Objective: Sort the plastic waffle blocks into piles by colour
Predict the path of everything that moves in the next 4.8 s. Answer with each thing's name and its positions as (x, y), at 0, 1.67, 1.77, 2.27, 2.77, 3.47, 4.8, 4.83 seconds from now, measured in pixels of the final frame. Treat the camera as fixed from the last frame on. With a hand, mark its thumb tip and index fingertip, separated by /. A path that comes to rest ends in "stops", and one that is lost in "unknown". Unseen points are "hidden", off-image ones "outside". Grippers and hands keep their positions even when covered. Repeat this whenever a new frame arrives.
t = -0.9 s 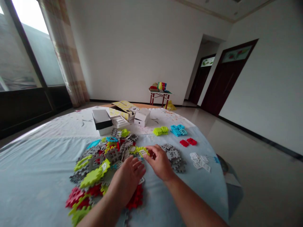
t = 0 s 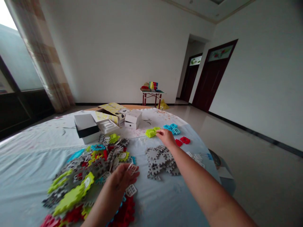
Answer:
small white window insert: (133, 169) (215, 163) (215, 163) (215, 163) (198, 178) hidden hidden hidden
lime green waffle block: (84, 185) hidden hidden hidden hidden (82, 193) (148, 135) (148, 135)
left hand: (135, 169)/(134, 170) (191, 145)/(183, 143) (183, 141)/(176, 138) (122, 165)/(118, 163) (118, 178)/(117, 172) (91, 166)/(91, 165) unknown
right hand: (158, 134)/(155, 132) (147, 174)/(144, 170) (146, 176)/(144, 173) (151, 177)/(146, 175) (200, 182)/(199, 181) (143, 183)/(141, 184) (132, 197)/(134, 200) (132, 197)/(134, 200)

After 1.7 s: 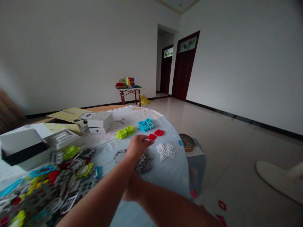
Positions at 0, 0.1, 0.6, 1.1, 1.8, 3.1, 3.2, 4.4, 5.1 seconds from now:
small white window insert: (163, 156) (163, 156) (163, 156) (164, 172) hidden hidden hidden hidden hidden
lime green waffle block: hidden hidden hidden hidden outside (106, 143) stops
left hand: (155, 141)/(151, 139) (146, 139)/(142, 137) (64, 193)/(63, 189) (57, 211)/(60, 202) (6, 213)/(14, 208) unknown
right hand: (112, 186)/(108, 182) (110, 189)/(108, 186) (108, 192)/(104, 190) (170, 173)/(169, 172) (98, 202)/(97, 204) (89, 223)/(93, 224) (88, 223)/(93, 224) (88, 222)/(85, 226) (88, 221)/(86, 225)

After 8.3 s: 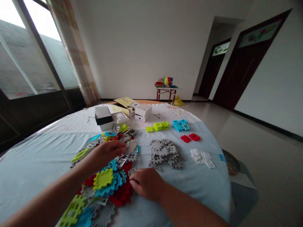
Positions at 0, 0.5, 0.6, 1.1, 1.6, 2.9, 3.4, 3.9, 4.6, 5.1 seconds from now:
solid grey waffle block: (131, 148) (159, 146) stops
lime green waffle block: (103, 179) (103, 179) (103, 179) (103, 179) (102, 182) hidden (150, 129) stops
left hand: (126, 150)/(125, 151) (139, 131)/(138, 131) (120, 133)/(119, 132) (93, 167)/(95, 164) (98, 187)/(103, 176) unknown

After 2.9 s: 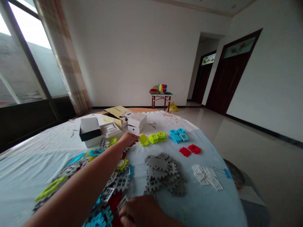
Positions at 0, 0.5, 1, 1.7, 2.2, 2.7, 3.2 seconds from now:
grey waffle block with window holes: hidden hidden hidden hidden (93, 190) (151, 163) (158, 165)
right hand: (123, 223)/(123, 224) (124, 223)/(120, 223) (124, 223)/(119, 224) (124, 223)/(120, 222) (125, 224)/(121, 220) outside/(122, 226) outside/(122, 225)

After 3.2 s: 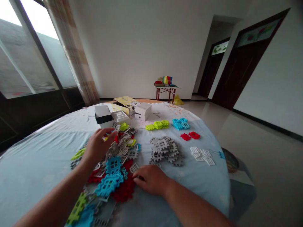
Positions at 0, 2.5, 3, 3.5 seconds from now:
blue waffle block: (108, 185) (180, 121) (179, 121) (175, 121)
right hand: (135, 182)/(133, 180) (185, 121)/(185, 122) (183, 117)/(182, 117) (170, 122)/(170, 121)

